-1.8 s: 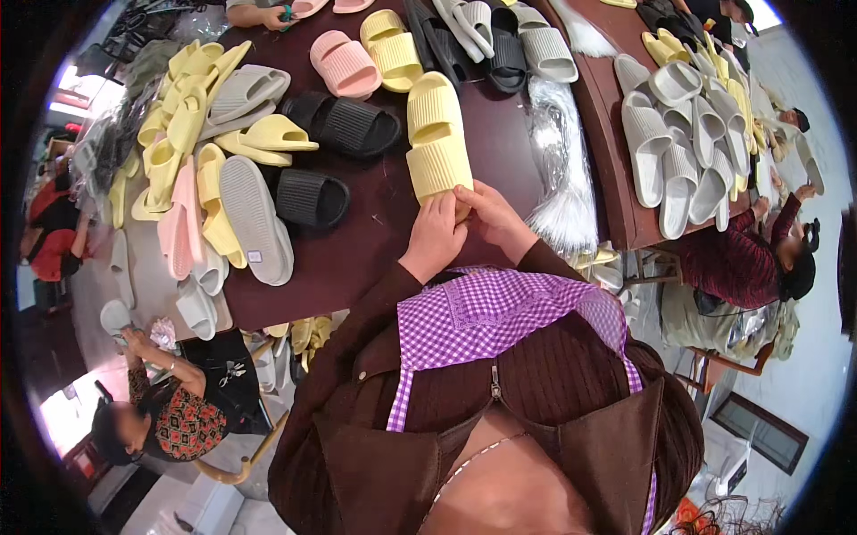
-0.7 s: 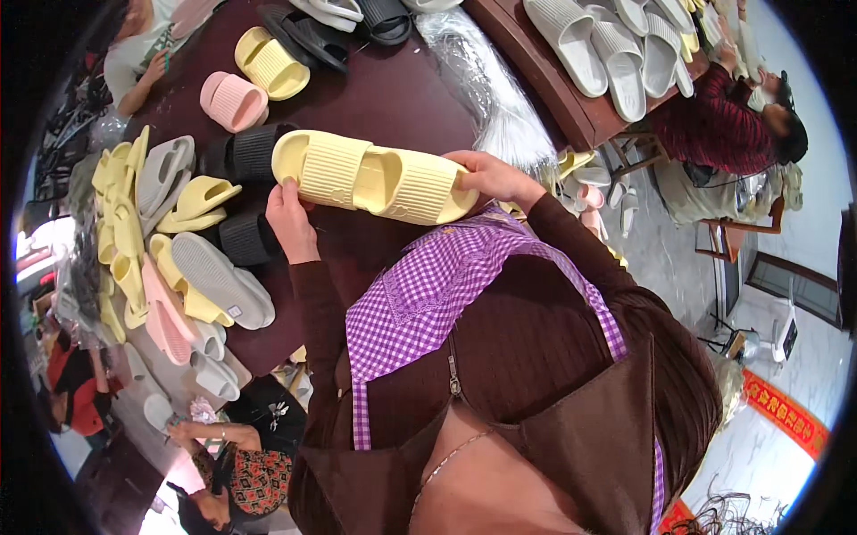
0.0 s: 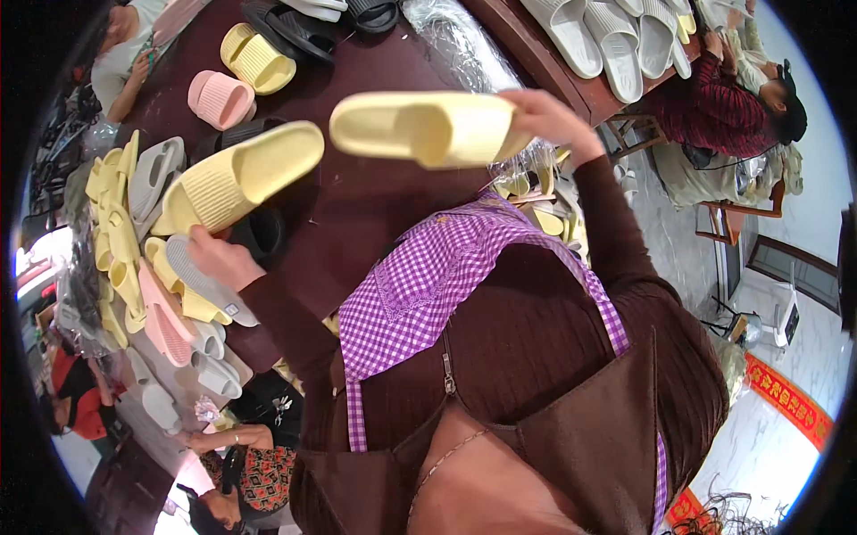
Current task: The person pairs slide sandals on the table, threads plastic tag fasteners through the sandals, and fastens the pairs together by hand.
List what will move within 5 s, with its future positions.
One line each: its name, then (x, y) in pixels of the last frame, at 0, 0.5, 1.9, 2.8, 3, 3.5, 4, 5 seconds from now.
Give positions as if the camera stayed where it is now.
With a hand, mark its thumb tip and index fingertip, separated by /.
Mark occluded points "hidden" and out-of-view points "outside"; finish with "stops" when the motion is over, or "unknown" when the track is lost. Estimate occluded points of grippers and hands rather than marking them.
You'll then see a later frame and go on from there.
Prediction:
yellow slide sandal: (241, 177) (319, 147) (338, 136) stops
yellow slide sandal: (428, 130) (430, 118) (407, 131) stops
thin plastic tag fastener: hidden hidden hidden (530, 192) (512, 186) (432, 178) (399, 197) (442, 197)
bundle of plastic tag fasteners: (469, 64) (469, 64) (469, 64) (469, 64) (469, 64) (473, 82) (481, 70) (484, 69)
left hand: (212, 220)/(216, 225) (262, 139)/(263, 136) (394, 189)/(393, 178) (509, 198)/(521, 183) (496, 187)/(503, 182) (414, 163)/(419, 164) (373, 196)/(378, 195) (402, 208)/(400, 205)
right hand: (509, 121)/(489, 102) (410, 66)/(398, 50) (515, 187)/(517, 192) (553, 229)/(554, 229) (562, 190)/(553, 195) (471, 156)/(466, 117) (488, 131)/(482, 88) (463, 125)/(462, 137)

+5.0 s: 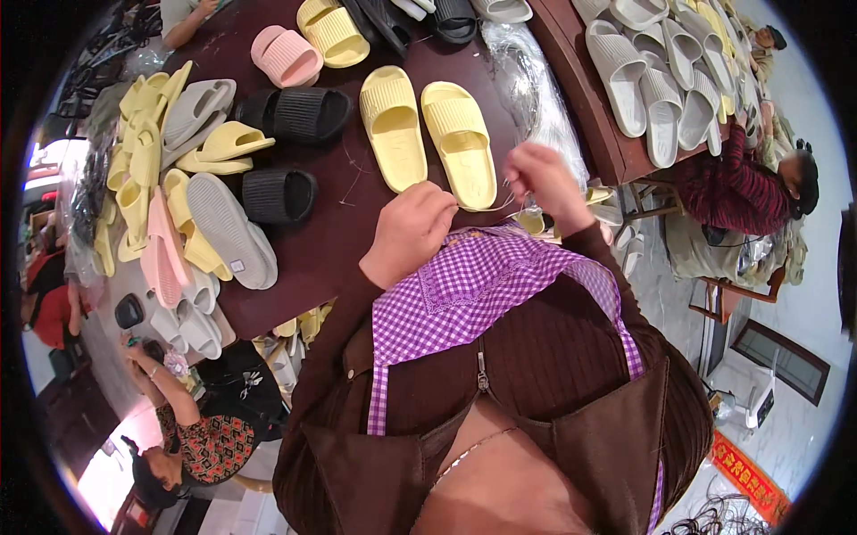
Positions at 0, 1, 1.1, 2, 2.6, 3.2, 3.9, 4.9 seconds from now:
yellow slide sandal: (394, 128) (394, 128) (394, 128) (391, 118) (390, 114) (392, 177) stops
yellow slide sandal: (459, 144) (459, 144) (459, 144) (459, 144) (459, 144) (451, 160) stops
thin plastic tag fastener: (487, 209) (464, 150) (462, 136) (420, 103) (410, 86) (392, 108) (391, 122) (393, 125)
left hand: (450, 208)/(449, 204) (445, 164)/(440, 168) (444, 161)/(439, 165) (422, 148)/(419, 143) (421, 145)/(420, 137) (390, 124)/(394, 116) (383, 121)/(386, 119) (387, 128)/(388, 125)
right hand: (522, 150)/(517, 160) (481, 143)/(481, 141) (490, 113)/(488, 113) (419, 81)/(417, 78) (403, 80)/(405, 80) (395, 110)/(395, 109) (397, 124)/(400, 122) (398, 122)/(399, 120)

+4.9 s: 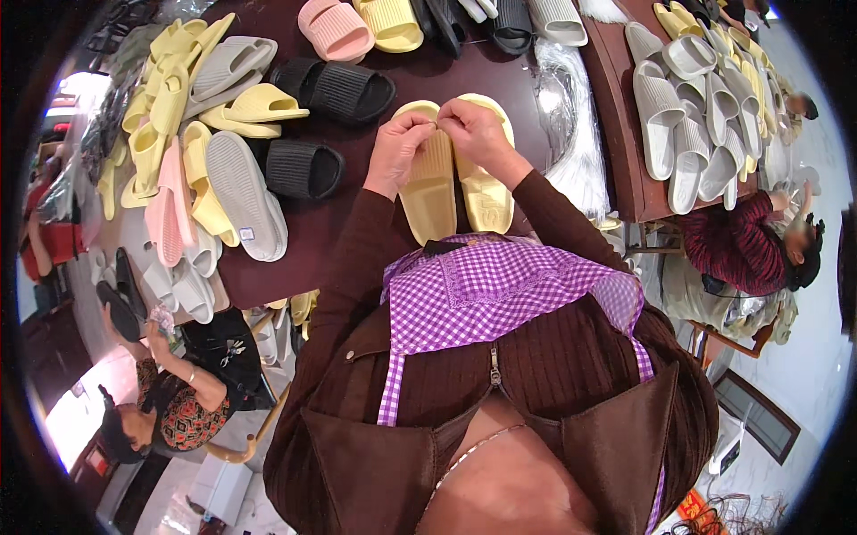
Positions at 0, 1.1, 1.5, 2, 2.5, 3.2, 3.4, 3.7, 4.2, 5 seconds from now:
yellow slide sandal: (427, 181) (420, 177) (454, 157) (725, 95) (706, 89) stops
yellow slide sandal: (485, 171) (474, 160) (507, 139) (759, 116) (735, 114) stops
black slide sandal: hidden hidden hidden hidden hidden (382, 160) (430, 148) (442, 164) (360, 143) (427, 141)
black slide sandal: (303, 170) (303, 170) (303, 170) (303, 170) (310, 166) (443, 178) (491, 175) (518, 189) (526, 154) (503, 140)
left hand: (429, 125)/(431, 122) (385, 169)/(379, 165) (416, 159)/(414, 152) (366, 167)/(362, 162) (284, 162)/(267, 154) (417, 185)/(414, 171) (401, 185)/(398, 179) (391, 170)/(401, 171) (303, 158)/(310, 160) (385, 157)/(380, 145)
right hand: (443, 121)/(443, 119) (453, 184)/(460, 179) (477, 144)/(484, 149) (751, 98)/(748, 97) (487, 154)/(482, 152) (479, 175)/(474, 165) (530, 177)/(523, 163) (558, 184)/(549, 169) (596, 167)/(590, 153) (571, 174)/(567, 178)

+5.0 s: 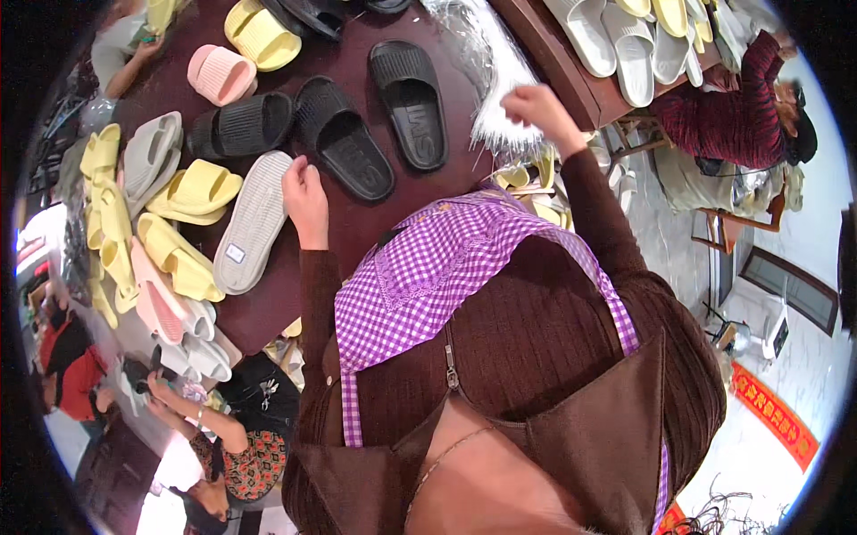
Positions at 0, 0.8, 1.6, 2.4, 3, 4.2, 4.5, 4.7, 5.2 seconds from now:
thin plastic tag fastener: hidden (469, 166) (462, 121) (410, 165) (388, 168) (428, 152) (423, 147) (419, 128) (412, 128)
left hand: (311, 166)/(303, 157) (373, 170)/(371, 159) (457, 133)/(464, 128) (383, 170)/(389, 172) (346, 173)/(353, 172) (408, 168)/(404, 172) (409, 153)/(402, 157) (420, 158)/(416, 159) (411, 155)/(409, 154)
right hand: (504, 103)/(503, 109) (484, 160)/(479, 156) (469, 123)/(468, 108) (486, 112)/(482, 80) (422, 117)/(416, 112) (419, 101)/(420, 108) (415, 109)/(413, 105) (416, 111)/(417, 103) (409, 104)/(411, 98)

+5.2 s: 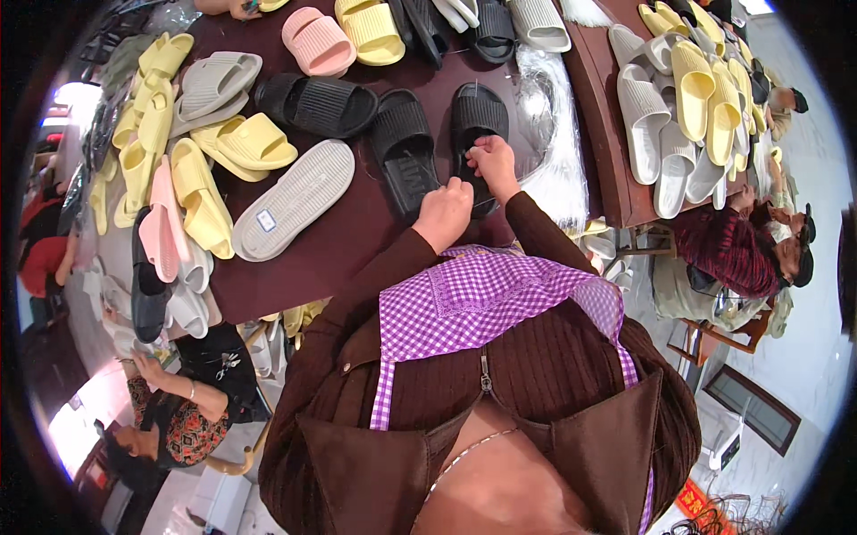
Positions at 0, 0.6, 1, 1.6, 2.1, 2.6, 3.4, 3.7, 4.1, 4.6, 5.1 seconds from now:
black slide sandal: (406, 152) (404, 143) (406, 141) (405, 140) (407, 144) (414, 179) (419, 192) (418, 194) stops
black slide sandal: (479, 138) (479, 138) (479, 138) (479, 138) (479, 138) (468, 174) (470, 185) stops
thin plastic tag fastener: (469, 174) (461, 157) (452, 159) (455, 155) (408, 96) (418, 107) (433, 122) (425, 128) (423, 132) (422, 134) (416, 136)
left hand: (461, 198)/(460, 196) (428, 166)/(430, 162) (430, 162)/(432, 158) (430, 163)/(433, 158) (431, 164)/(435, 155) (417, 127)/(416, 108) (418, 128)/(421, 126) stops
right hand: (472, 151)/(475, 146) (501, 136)/(500, 134) (500, 99)/(507, 102) (490, 91)/(497, 90) (413, 99)/(415, 97) (425, 114)/(426, 113) (443, 116)/(440, 114) (436, 130)/(434, 128) (435, 134)/(437, 134) (434, 133)/(436, 134) (426, 135)/(429, 136)

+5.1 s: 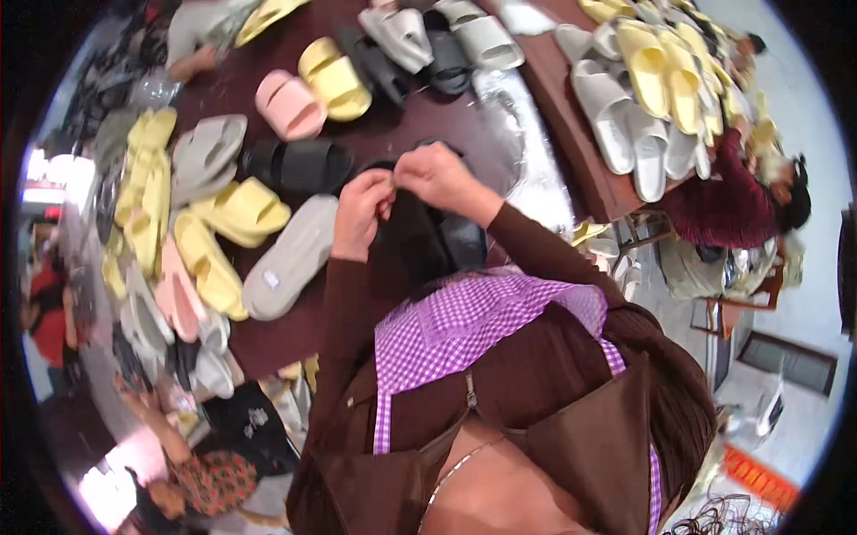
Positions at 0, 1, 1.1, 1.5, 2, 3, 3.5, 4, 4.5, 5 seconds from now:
black slide sandal: (400, 234) (403, 226) (397, 227) (402, 220) (528, 133) (612, 114) (625, 94) (625, 88) (613, 103) (613, 103)
black slide sandal: (455, 218) (449, 211) (444, 206) (444, 199) (577, 114) (645, 99) (653, 82) (657, 76) (643, 84) (643, 84)
left hand: (389, 180)/(394, 179) (370, 196)/(366, 184) (358, 213)/(350, 200) (373, 226)/(365, 218) (373, 233)/(368, 223) (381, 235)/(379, 226) (374, 245)/(371, 233) (381, 238)/(378, 227) (388, 211)/(382, 202) (186, 441)/(79, 313)
right hand: (402, 175)/(405, 176) (436, 194)/(440, 191) (442, 222)/(449, 217) (415, 218)/(433, 215) (544, 131)/(555, 129) (620, 120)/(630, 105) (634, 104)/(643, 91) (643, 100)/(651, 85) (593, 146)/(597, 134) (457, 215)/(445, 211)

